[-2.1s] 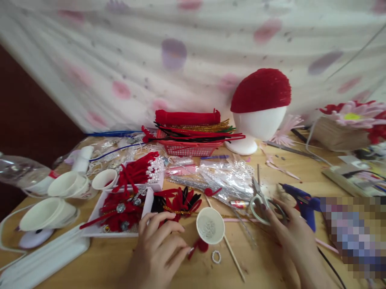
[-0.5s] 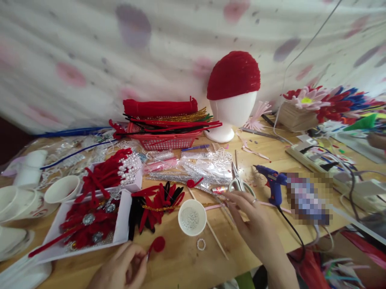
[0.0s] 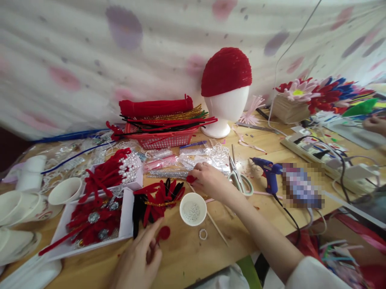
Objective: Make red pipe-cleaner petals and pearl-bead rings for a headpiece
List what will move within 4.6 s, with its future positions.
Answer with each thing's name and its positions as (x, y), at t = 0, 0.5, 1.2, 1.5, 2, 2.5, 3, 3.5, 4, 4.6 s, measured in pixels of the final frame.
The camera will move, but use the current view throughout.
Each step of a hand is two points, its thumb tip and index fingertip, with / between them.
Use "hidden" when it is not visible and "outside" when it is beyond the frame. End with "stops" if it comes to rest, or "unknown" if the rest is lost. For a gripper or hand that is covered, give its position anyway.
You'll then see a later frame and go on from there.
red pipe-cleaner spiral: (191, 178) (196, 164) (174, 257) (180, 263) (193, 238) (187, 234) (182, 243) (182, 242) (185, 239) (185, 239)
pearl-bead ring: (203, 234) (203, 234) (203, 234) (203, 234) (203, 235) (205, 235) (201, 240) (184, 241) stops
left hand: (153, 241)/(162, 221) (158, 242)/(164, 226) (176, 275)/(179, 274) (172, 268)/(174, 282) (180, 253)/(175, 270) (172, 243)/(175, 246) (168, 250)/(171, 245) (172, 254)/(176, 247) (179, 245)/(182, 241) (178, 241)/(182, 240)
right hand: (193, 180)/(192, 179) (198, 164)/(192, 162) (181, 252)/(178, 247) (199, 259)/(192, 255) (207, 236)/(201, 239) (210, 239)/(203, 241) (204, 246)/(199, 246) (187, 247)/(182, 238) (192, 244)/(184, 235) (192, 243)/(183, 233)

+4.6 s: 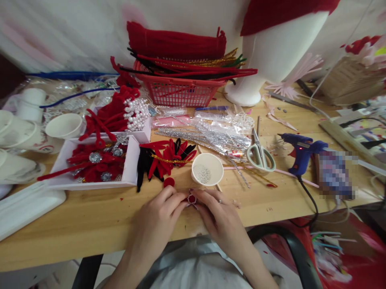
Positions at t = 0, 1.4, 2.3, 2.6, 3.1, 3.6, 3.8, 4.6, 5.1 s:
pearl-bead ring: (192, 199) (192, 197) (191, 197) (191, 197) (192, 197) (191, 196) (191, 202) (231, 181) (231, 181)
left hand: (184, 199)/(188, 200) (184, 203)/(188, 196) (184, 202)/(187, 197) (184, 203)/(188, 196) (184, 201)/(188, 196) (182, 199)/(186, 197) (180, 198)/(186, 198) (172, 163)/(175, 160) (158, 148)/(165, 142)
right hand: (199, 203)/(191, 193) (199, 205)/(192, 193) (198, 206)/(190, 197) (197, 203)/(192, 191) (197, 204)/(190, 193) (196, 202)/(191, 196) (199, 205)/(194, 207) (246, 155)/(233, 149) (241, 129)/(233, 133)

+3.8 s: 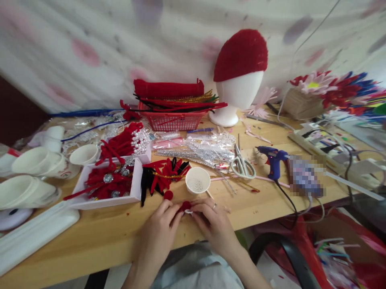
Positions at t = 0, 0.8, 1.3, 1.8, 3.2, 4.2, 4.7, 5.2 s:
pearl-bead ring: (188, 211) (221, 190) stops
thin beading wire: hidden hidden hidden hidden hidden (230, 113) (225, 116) (222, 121)
left hand: (178, 208)/(184, 209) (169, 177)/(172, 175) (159, 166)/(164, 161) (172, 131)/(177, 124) unknown
right hand: (194, 212)/(190, 214) (226, 166)/(215, 162) (220, 147)/(215, 150) (236, 150)/(229, 151) (274, 94)/(267, 110) (235, 123)/(219, 125) (231, 125)/(227, 126) (229, 125)/(225, 130)

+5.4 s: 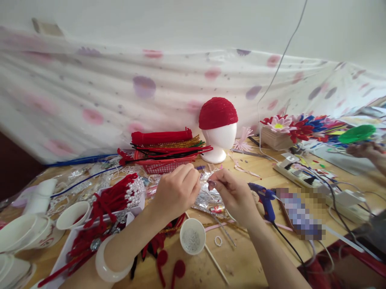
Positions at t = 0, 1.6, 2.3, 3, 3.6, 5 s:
pale green scissors: hidden hidden (223, 211) (221, 209) (226, 190) (238, 202)
thin beading wire: (204, 178) (182, 172) (191, 168) (193, 171) (198, 168) (203, 180)
left hand: (197, 175)/(197, 186) (181, 173)/(180, 177) (192, 168)/(188, 172) (196, 181)/(194, 184) (199, 171)/(194, 173) (167, 214)/(171, 215)

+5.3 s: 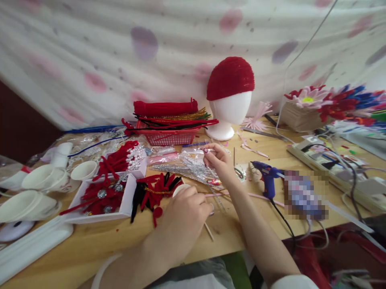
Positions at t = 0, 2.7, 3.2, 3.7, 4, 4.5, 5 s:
thin beading wire: (204, 152) (192, 162) (195, 158) (193, 159) (194, 160) (183, 168) (183, 170)
left hand: (210, 211)/(211, 217) (180, 256)/(192, 251) (193, 203)/(193, 208) unknown
right hand: (203, 149)/(203, 150) (189, 162)/(190, 162) (194, 158)/(195, 159) (193, 160)/(192, 160) (193, 160)/(194, 160) (187, 170)/(188, 174) (186, 174)/(188, 179)

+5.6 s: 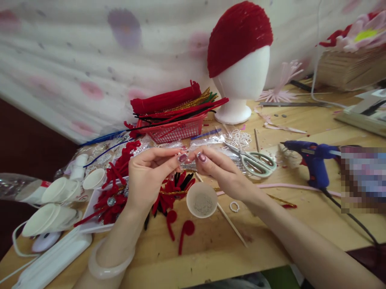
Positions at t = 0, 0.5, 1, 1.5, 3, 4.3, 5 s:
left hand: (185, 158)/(177, 153) (180, 147)/(173, 145) (184, 151)/(180, 147) (186, 153)/(181, 147) (183, 154)/(181, 148) (190, 156)/(187, 152) (186, 155)/(184, 154)
right hand: (197, 157)/(187, 166) (197, 159)/(198, 169) (197, 161)/(196, 171) (197, 161)/(197, 172) (197, 160)/(197, 172) (197, 160)/(196, 174) (200, 159)/(199, 172)

